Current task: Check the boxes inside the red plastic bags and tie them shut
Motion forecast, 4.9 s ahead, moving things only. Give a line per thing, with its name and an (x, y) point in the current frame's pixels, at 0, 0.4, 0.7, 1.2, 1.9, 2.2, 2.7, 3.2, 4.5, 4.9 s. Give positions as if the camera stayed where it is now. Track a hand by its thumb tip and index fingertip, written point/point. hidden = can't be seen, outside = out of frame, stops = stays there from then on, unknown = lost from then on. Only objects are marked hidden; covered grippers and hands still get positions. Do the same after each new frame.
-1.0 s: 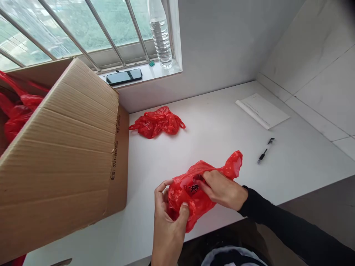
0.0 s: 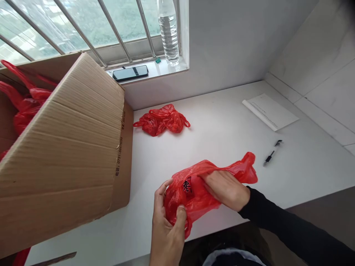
red plastic bag with small boxes: (195, 192) (196, 192) (197, 192) (198, 192) (200, 194) (202, 194) (202, 194) (205, 193) (243, 249) (233, 232)
left hand: (183, 197)/(172, 182) (182, 194)/(175, 181) (185, 196)/(173, 180) (189, 194)/(174, 178) (184, 197)/(173, 178) (191, 199)/(173, 179) (187, 202)/(173, 179) (172, 195)/(176, 183) (222, 214)/(217, 198) (223, 209)/(224, 211)
right hand: (205, 181)/(202, 186) (205, 185)/(200, 183) (209, 180)/(209, 188) (212, 176)/(213, 185) (215, 182)/(216, 186) (222, 182)/(217, 185) (224, 181)/(220, 187) (218, 176)/(222, 182) (257, 251)/(260, 252) (230, 210)/(217, 199)

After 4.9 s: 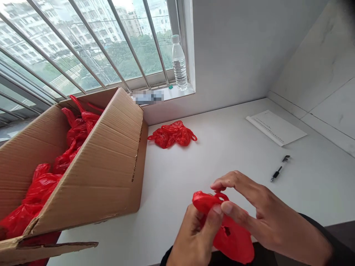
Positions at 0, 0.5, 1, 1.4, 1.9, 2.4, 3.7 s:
red plastic bag with small boxes: (226, 228) (218, 212) (224, 210) (217, 211) (218, 214) (215, 209) (219, 214)
left hand: (219, 208)/(223, 214) (213, 199)/(216, 185) (243, 224)/(223, 181) (210, 190)/(218, 199) (205, 212)/(217, 207) (207, 194)/(211, 191) (202, 203)/(206, 180)
right hand: (223, 207)/(214, 199) (222, 203)/(220, 203) (222, 196)/(221, 199) (225, 217)/(227, 217) (212, 196)/(207, 196) (216, 189)/(216, 196) (214, 191)/(216, 198)

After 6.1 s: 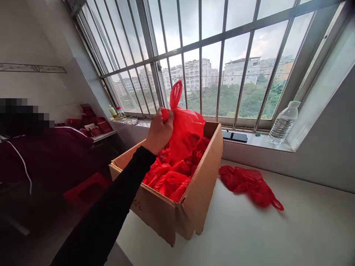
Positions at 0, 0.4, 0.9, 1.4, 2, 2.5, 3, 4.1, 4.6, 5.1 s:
red plastic bag with small boxes: (185, 132) (191, 161) (190, 157) hidden hidden hidden hidden hidden hidden hidden
red plastic bag with small boxes: (256, 188) (256, 188) (256, 188) (256, 188) (256, 188) outside outside outside outside outside
left hand: (172, 111)/(173, 117) (195, 156)/(193, 153) (199, 149)/(196, 148) unknown

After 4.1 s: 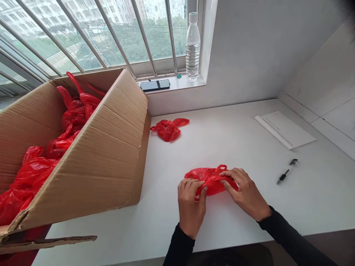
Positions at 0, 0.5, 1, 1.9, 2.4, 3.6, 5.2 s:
red plastic bag with small boxes: (207, 181) (218, 185) (229, 186) (214, 194) (215, 191) (214, 196) (219, 203)
left hand: (204, 187)/(206, 185) (200, 184)/(203, 184) (189, 185)/(201, 189) (203, 180)/(208, 190) unknown
right hand: (223, 180)/(220, 178) (232, 180)/(229, 176) (250, 177)/(242, 176) (226, 187)/(223, 197) (220, 192)/(219, 189) (235, 203)/(227, 200) (233, 183)/(233, 180)

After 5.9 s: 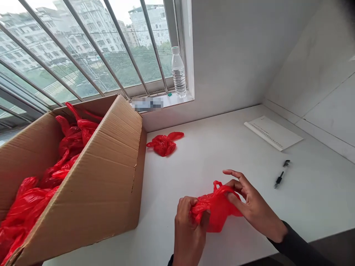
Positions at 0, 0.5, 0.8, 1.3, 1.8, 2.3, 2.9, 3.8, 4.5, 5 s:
red plastic bag with small boxes: (216, 208) (214, 209) (207, 204) (211, 205) (215, 209) (217, 207) (217, 212) (226, 212) (217, 204) (212, 205)
left hand: (206, 205)/(203, 211) (197, 197)/(200, 197) (171, 195)/(182, 196) (186, 188)/(193, 200) (211, 195)/(206, 215) (210, 189)/(213, 218) (220, 205)/(219, 205) (210, 204)/(212, 183) (206, 207)/(206, 188) (208, 212)/(209, 194)
right hand: (226, 189)/(223, 173) (231, 181)/(223, 180) (241, 176)/(231, 186) (230, 183)/(223, 187) (214, 197)/(216, 214) (221, 186)/(220, 189) (221, 193)/(210, 189) (227, 180)/(226, 183) (223, 191)/(220, 183) (222, 201)/(220, 198)

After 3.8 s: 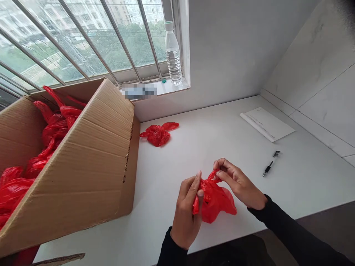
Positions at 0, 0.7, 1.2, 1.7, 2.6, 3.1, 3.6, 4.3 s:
red plastic bag with small boxes: (214, 199) (206, 192) (202, 193) (206, 198) (212, 203) (209, 198) (212, 194) (218, 195)
left hand: (199, 193)/(202, 173) (196, 195)/(197, 178) (199, 199)/(200, 184) (175, 201)/(180, 213) (192, 213)/(199, 196) (187, 197)/(192, 195) (182, 192)/(184, 192) (195, 199)/(192, 196)
right hand: (217, 170)/(216, 173) (213, 181)/(211, 173) (212, 189)/(210, 187) (232, 185)/(225, 181) (222, 189)/(213, 181) (220, 184)/(218, 185) (230, 177)/(228, 179) (245, 186)/(245, 178)

